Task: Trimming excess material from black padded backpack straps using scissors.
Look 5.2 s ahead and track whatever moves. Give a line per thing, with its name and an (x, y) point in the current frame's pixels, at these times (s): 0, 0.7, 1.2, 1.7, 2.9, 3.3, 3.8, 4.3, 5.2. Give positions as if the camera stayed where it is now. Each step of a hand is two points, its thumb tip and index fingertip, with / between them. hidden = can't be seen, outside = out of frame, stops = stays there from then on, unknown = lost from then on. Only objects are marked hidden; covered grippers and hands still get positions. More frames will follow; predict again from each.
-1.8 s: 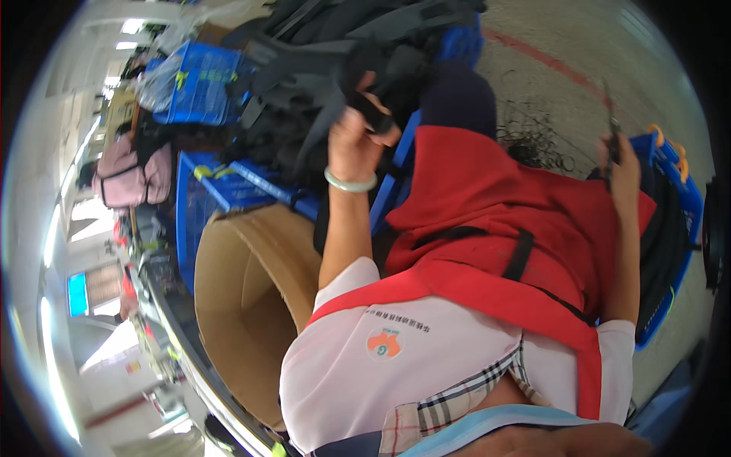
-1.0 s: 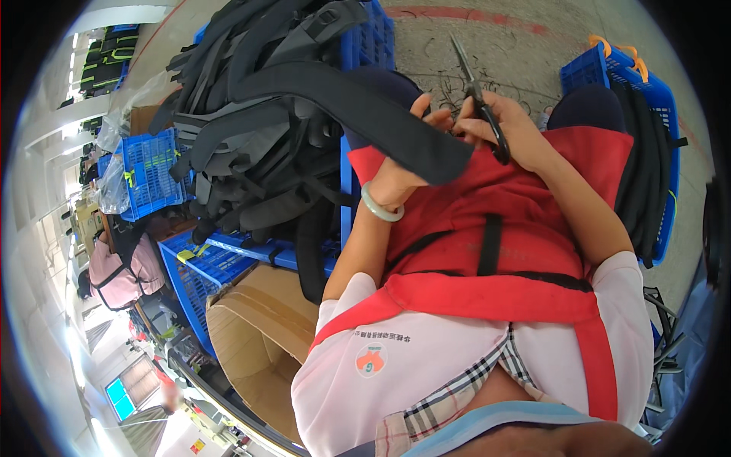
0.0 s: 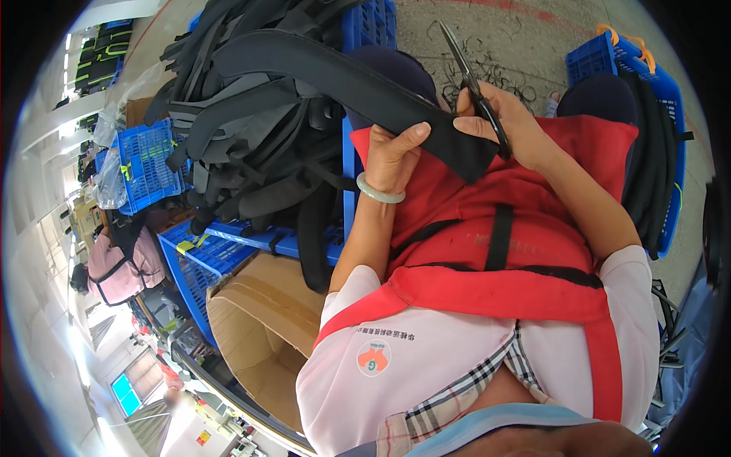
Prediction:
black padded strap: (340, 78) (355, 63) (355, 66) (352, 66) (353, 54) (351, 54) (357, 57) (364, 56) (370, 62)
black-handled scissors: (474, 89) (487, 87) (491, 122) (484, 125) (472, 117) (477, 118) (473, 109) (468, 109) (457, 93)
left hand: (424, 125)/(418, 106) (429, 104)/(416, 84) (425, 110)/(413, 84) (425, 112)/(418, 91) (429, 108)/(426, 94) (428, 108)/(423, 95) (428, 101)/(421, 89) (430, 104)/(426, 92) (426, 94)/(419, 75)
right hand: (455, 123)/(463, 114) (492, 123)/(497, 100) (505, 177)/(504, 126) (494, 179)/(496, 134) (479, 170)/(485, 119) (483, 148)/(489, 125) (478, 145)/(484, 120) (475, 152)/(480, 115) (477, 127)/(473, 96)

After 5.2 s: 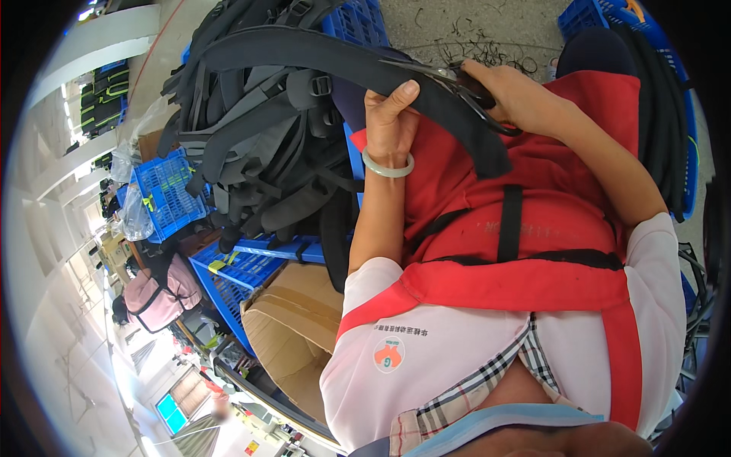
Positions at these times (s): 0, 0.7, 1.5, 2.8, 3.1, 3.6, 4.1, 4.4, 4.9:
black padded strap: (354, 64) (362, 60) (365, 64) (368, 60) (371, 61) (375, 64) (375, 55) (379, 54) (389, 33)
black-handled scissors: (450, 78) (445, 74) (451, 75) (443, 66) (446, 69) (443, 67) (446, 64) (450, 56) (461, 36)
left hand: (416, 85)/(405, 68) (399, 77)/(392, 59) (394, 77)/(391, 59) (398, 73)/(390, 59) (403, 74)/(395, 60) (406, 75)/(397, 60) (380, 61)/(379, 48) (396, 59)/(389, 47) (392, 31)/(379, 16)
right hand: (477, 109)/(467, 78) (483, 114)/(460, 65) (467, 105)/(464, 75) (462, 98)/(458, 64) (463, 97)/(455, 65) (473, 104)/(457, 66) (460, 91)/(458, 70) (464, 83)/(462, 61) (482, 86)/(473, 34)

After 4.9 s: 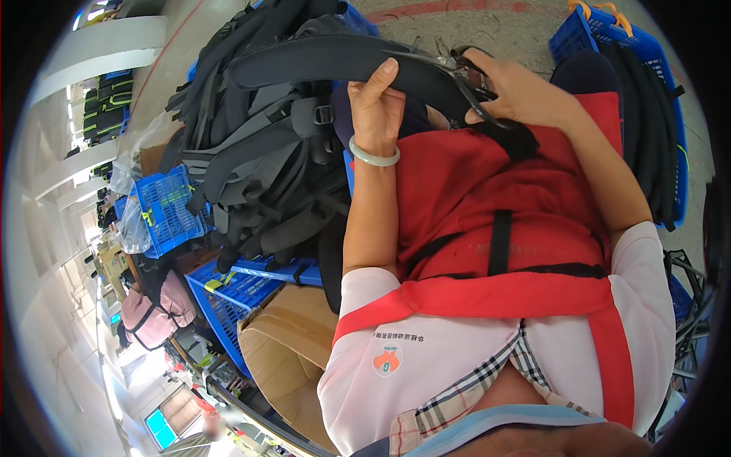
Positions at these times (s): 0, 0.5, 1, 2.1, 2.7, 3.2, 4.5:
black padded strap: (388, 66) (392, 69) (395, 72) (391, 77) (403, 82) (409, 84) (415, 97)
black-handled scissors: (455, 69) (448, 73) (457, 75) (450, 76) (452, 76) (452, 74) (459, 84)
left hand: (391, 64)/(380, 50) (392, 72)/(385, 59) (407, 77)/(400, 63) (390, 72)/(376, 60) (410, 81)/(398, 68) (393, 78)/(384, 68) (392, 88)/(385, 70)
right hand: (473, 116)/(465, 65) (458, 120)/(462, 81) (459, 113)/(462, 73) (453, 117)/(456, 79) (462, 115)/(474, 93) (462, 114)/(473, 86) (469, 135)/(469, 85)

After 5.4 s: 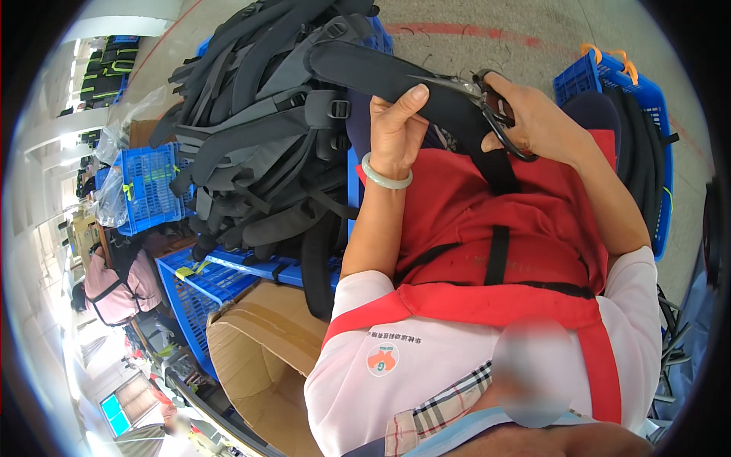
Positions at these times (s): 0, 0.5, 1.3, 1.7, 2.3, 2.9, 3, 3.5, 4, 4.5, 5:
black padded strap: (445, 110) (444, 105) (454, 106) (458, 111) (469, 128) (473, 135) (475, 138) (477, 147) (483, 153) (489, 165) (502, 175)
black-handled scissors: (475, 90) (480, 92) (474, 94) (478, 105) (496, 119) (517, 112) (516, 111) (527, 116) (540, 121) (555, 135) (565, 144)
left hand: (421, 91)/(417, 76) (421, 88)/(417, 73) (433, 85)/(429, 73) (436, 87)/(433, 75) (452, 84)/(444, 64) (462, 91)/(464, 82) (466, 94)/(468, 84) (473, 99)/(477, 89) (486, 110)/(491, 104) (504, 130)/(511, 123) (521, 152)/(528, 142)
right hand: (484, 133)/(491, 92) (481, 132)/(492, 105) (473, 147)/(482, 98) (475, 143)/(483, 111) (481, 143)/(494, 132) (513, 161)/(530, 115) (511, 159)/(528, 113) (522, 154)/(537, 129) (538, 158)/(554, 137) (557, 174)/(574, 151) (570, 187)/(584, 154)

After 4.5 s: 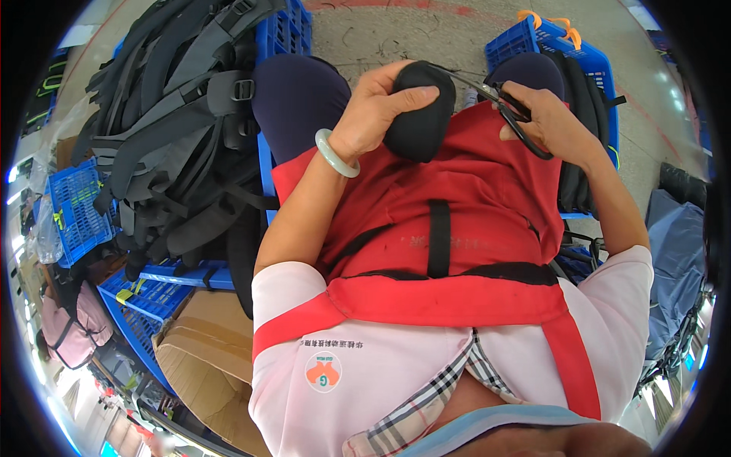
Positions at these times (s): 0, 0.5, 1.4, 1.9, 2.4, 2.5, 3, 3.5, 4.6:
black padded strap: (416, 130) (432, 140) (451, 156) (443, 153) (446, 157) (446, 157) (446, 112) (329, 34) (276, 50)
black-handled scissors: (492, 94) (504, 103) (522, 109) (521, 81) (505, 86) (502, 84) (463, 68) (503, 59) (426, 103)
left hand: (432, 91)/(439, 82) (453, 113)/(461, 102) (476, 146)/(483, 137) (474, 136)/(486, 118) (474, 144)/(488, 126) (475, 142)/(487, 124) (437, 81)/(436, 69) (433, 67)/(430, 50) (363, 90)/(352, 66)
right hand: (497, 135)/(514, 110) (512, 148)/(526, 113) (543, 157)/(552, 108) (537, 118)/(546, 76) (540, 99)/(526, 61) (529, 73)/(521, 44) (480, 88)/(475, 68) (455, 65)/(464, 60) (427, 148)/(436, 120)

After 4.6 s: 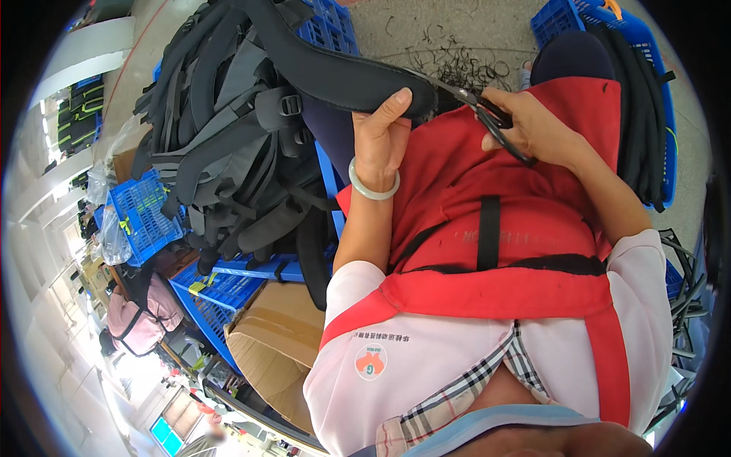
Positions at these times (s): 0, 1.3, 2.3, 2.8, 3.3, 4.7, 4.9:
black padded strap: (311, 69) (319, 58) (327, 51) (320, 48) (324, 50) (321, 54) (317, 53)
black-handled scissors: (473, 101) (470, 102) (461, 98) (451, 93) (454, 91) (460, 97) (455, 99)
right hand: (479, 149)/(486, 116) (474, 148)/(486, 115) (463, 140)/(478, 116) (465, 140)/(462, 91) (469, 141)/(465, 83) (488, 152)/(474, 95) (483, 150)/(464, 95)

